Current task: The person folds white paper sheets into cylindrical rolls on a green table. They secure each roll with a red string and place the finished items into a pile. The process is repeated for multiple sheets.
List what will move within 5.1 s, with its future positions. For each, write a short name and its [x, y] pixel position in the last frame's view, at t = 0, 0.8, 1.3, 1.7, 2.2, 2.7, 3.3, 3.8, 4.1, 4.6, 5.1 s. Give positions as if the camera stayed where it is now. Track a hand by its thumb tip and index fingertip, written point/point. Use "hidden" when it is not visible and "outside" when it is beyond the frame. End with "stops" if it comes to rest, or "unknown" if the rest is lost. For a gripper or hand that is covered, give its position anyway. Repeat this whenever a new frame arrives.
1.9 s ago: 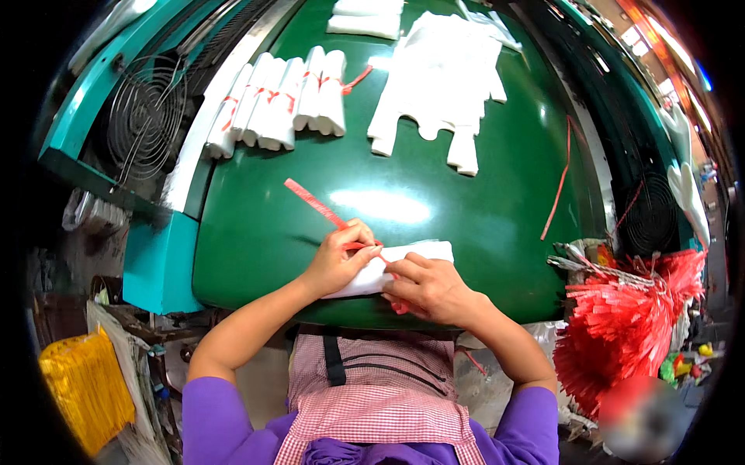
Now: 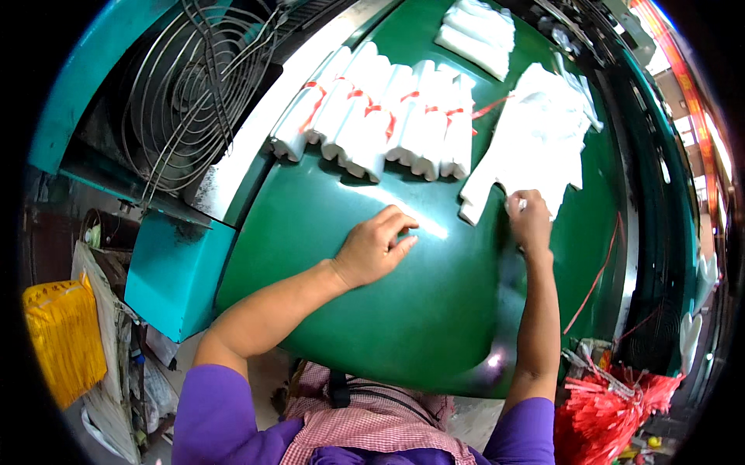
white plastic bag bundle: [526, 157] [482, 313] [491, 302] [486, 302] [475, 307] [447, 356] [454, 373] [461, 360] [452, 387] [440, 348] [449, 355]
red string: [601, 274] [601, 274] [601, 274] [601, 274] [601, 274] [601, 274] [601, 274] [601, 274] [596, 264] [455, 385] [454, 336]
left hand: [412, 241]/[413, 228] [387, 359]/[400, 359] [453, 341]/[461, 328] [451, 337]/[455, 328] [439, 337]/[451, 325] [417, 366]/[426, 358] [413, 386]/[435, 372] [438, 362]/[454, 337] [432, 389]/[440, 369] [430, 338]/[449, 321] [451, 332]/[452, 328]
right hand: [514, 200]/[518, 194] [464, 392]/[476, 362] [470, 342]/[471, 334] [474, 342]/[485, 316] [443, 392]/[462, 373] [462, 371]/[453, 359] [445, 398]/[461, 372] [563, 293]/[572, 286] [563, 293]/[562, 291] [458, 418]/[459, 411] [446, 370]/[447, 363]

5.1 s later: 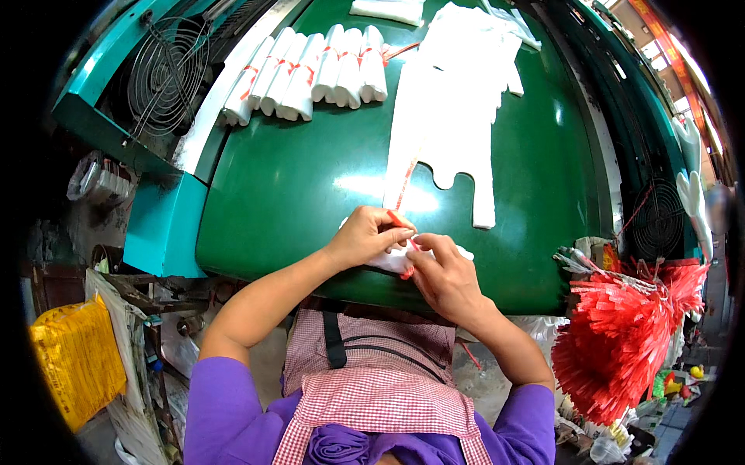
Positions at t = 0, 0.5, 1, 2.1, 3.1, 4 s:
white plastic bag bundle: [404, 250] [397, 244] [417, 172] [385, 71] stops
white plastic bag bundle: [445, 126] [445, 126] [445, 126] [432, 213] [425, 216] [415, 254]
red string: [402, 227] [412, 269] [431, 192] [387, 59] stops
left hand: [409, 235]/[411, 233] [405, 275]/[401, 267] [311, 144]/[298, 119] [352, 307]/[373, 280] [417, 287]/[419, 276] [386, 289]/[391, 281]
right hand: [412, 274]/[409, 263] [412, 248]/[411, 245] [426, 206]/[431, 166] [454, 318]/[457, 283] [448, 256]/[451, 226] [452, 269]/[449, 234]

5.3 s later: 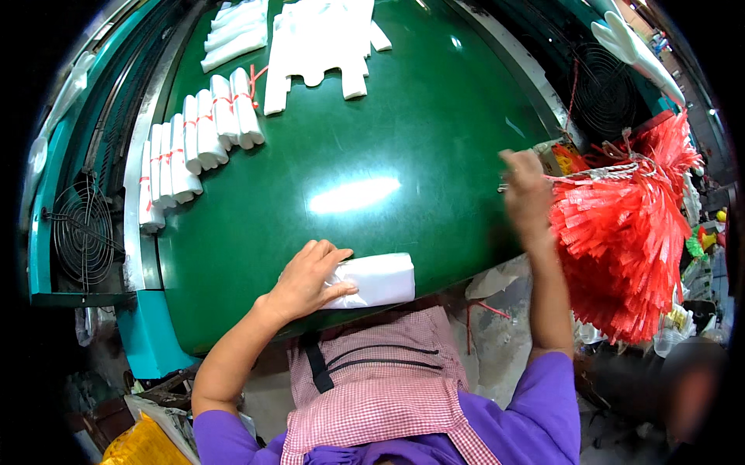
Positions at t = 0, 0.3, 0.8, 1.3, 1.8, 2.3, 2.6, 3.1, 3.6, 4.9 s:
white plastic bag bundle: [363, 281] [344, 303] [303, 265] [342, 269] [328, 266] [316, 277] [285, 106] [254, 107] stops
white plastic bag bundle: [320, 41] [320, 41] [320, 41] [320, 41] [320, 41] [320, 41] [320, 41] [325, 48] [350, 203] [344, 221]
white plastic bag bundle: hidden hidden hidden hidden hidden hidden hidden hidden [287, 144] [328, 193]
red string: hidden hidden [328, 288] [295, 250] [298, 245] [298, 262] [287, 104] [249, 93] stops
left hand: [349, 285]/[345, 257] [339, 310]/[332, 292] [301, 272]/[301, 248] [319, 269]/[322, 260] [339, 274]/[325, 273] [286, 215]/[277, 215] [246, 201]/[243, 201] [247, 206]/[246, 207] [355, 337]/[363, 298] [338, 294]/[350, 278]
right hand: [510, 171]/[504, 154] [532, 163]/[529, 159] [364, 329]/[368, 324] [348, 284]/[340, 276] [347, 252]/[328, 246] [349, 291]/[330, 269] [304, 105]/[307, 82] [324, 83]/[333, 82] [382, 245]/[367, 218] [358, 276]/[361, 263]

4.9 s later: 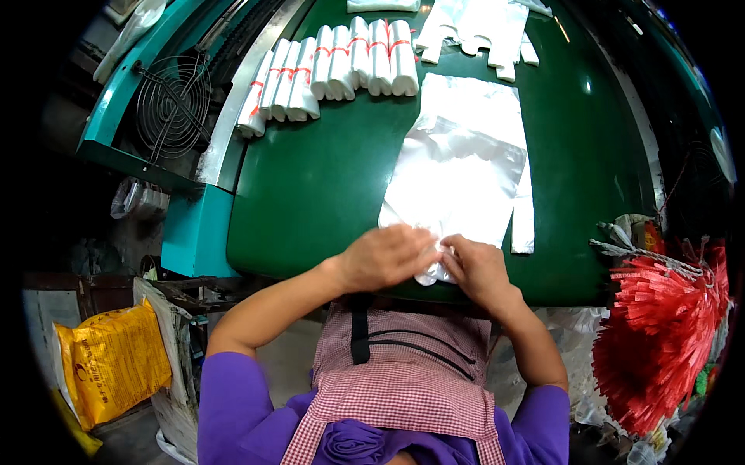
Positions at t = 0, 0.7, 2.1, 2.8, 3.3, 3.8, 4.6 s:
white plastic bag bundle: [454, 198] [452, 197] [440, 257] [439, 259] [411, 285] [389, 203] [427, 247]
red string: hidden hidden hidden hidden [583, 231] [418, 249] [414, 197]
left hand: [416, 263]/[437, 252] [428, 248]/[442, 222] [417, 279]/[426, 263] [421, 264]/[430, 234] [390, 289]/[397, 267] [383, 206]/[386, 186] [425, 228]/[426, 221]
right hand: [441, 255]/[447, 244] [447, 255]/[456, 218] [474, 265]/[472, 239] [534, 229]/[527, 220] [529, 208]/[510, 207] [445, 320]/[441, 305] [420, 267]/[422, 255]

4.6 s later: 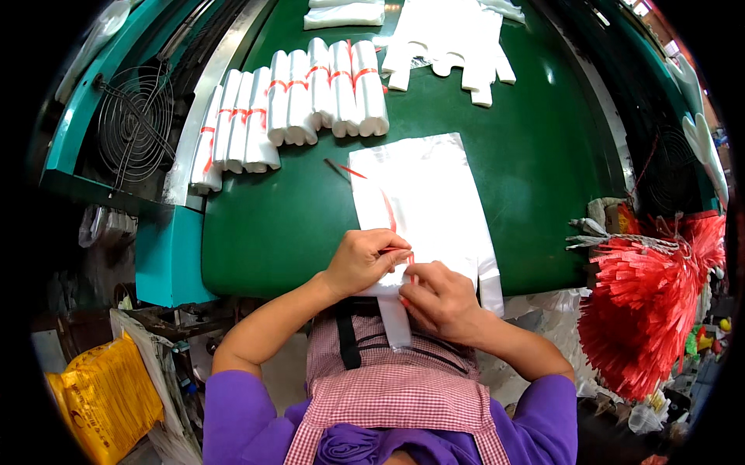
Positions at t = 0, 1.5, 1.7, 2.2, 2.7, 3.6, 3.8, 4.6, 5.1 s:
white plastic bag bundle: [413, 279] [445, 87] [389, 67] stops
white plastic bag bundle: [425, 198] [426, 212] [420, 202] [412, 206] [411, 203] [409, 200] [416, 190] [405, 260] [408, 255]
red string: [393, 232] [448, 84] [391, 53] stops
left hand: [407, 257]/[406, 249] [396, 301]/[423, 284] [386, 267]/[408, 258] [342, 288]/[358, 283] [419, 255]/[415, 245] [401, 236]/[402, 227] [398, 224]/[406, 204] [377, 281]/[388, 271] [386, 275]/[395, 264]
right hand: [409, 296]/[410, 286] [454, 105]/[466, 70] [387, 106]/[400, 77] [463, 306]/[449, 284] [457, 301]/[443, 288] [411, 252]/[416, 201] [410, 252]/[419, 207] [447, 278]/[423, 262] [458, 280]/[438, 250]

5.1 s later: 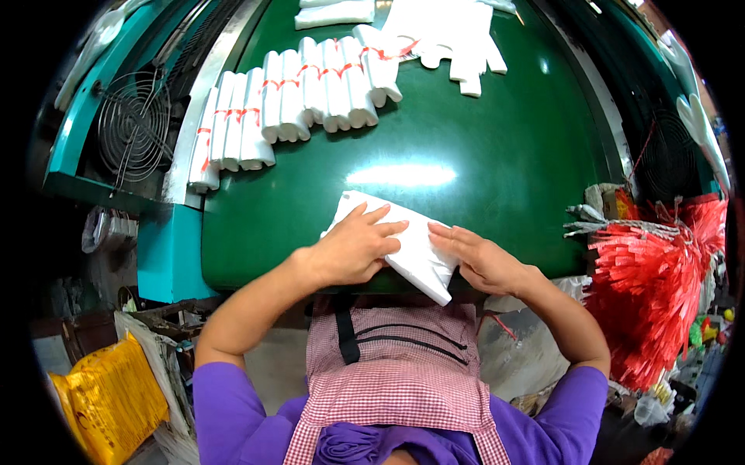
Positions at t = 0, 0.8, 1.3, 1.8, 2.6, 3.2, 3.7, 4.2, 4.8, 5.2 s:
white plastic bag bundle: [398, 242] [412, 255] [374, 270] [372, 226] [400, 245] [388, 254] [408, 68] [383, 64] stops
white plastic bag bundle: [438, 29] [438, 29] [438, 29] [438, 29] [438, 29] [438, 29] [438, 29] [442, 26] [475, 82] [457, 183]
red string: hidden hidden [536, 212] [368, 192] [397, 206] [378, 232] [404, 54] [382, 60] [388, 49] [388, 49]
white plastic bag bundle: hidden hidden hidden hidden hidden hidden hidden hidden [451, 31] [482, 81]
left hand: [378, 263]/[386, 251] [398, 263]/[400, 232] [368, 278]/[372, 264] [365, 232]/[372, 209] [400, 231]/[397, 233] [358, 186]/[349, 188] [357, 171]/[354, 157] [386, 105]/[392, 88] [380, 124]/[385, 93] [392, 305]/[417, 268]
right hand: [450, 267]/[429, 237] [552, 220]/[547, 210] [476, 217]/[465, 219] [423, 305]/[422, 297] [398, 269]/[401, 271] [400, 280]/[394, 260] [401, 66]/[408, 55] [432, 61]/[428, 50] [498, 124]/[498, 118] [466, 269]/[462, 249]

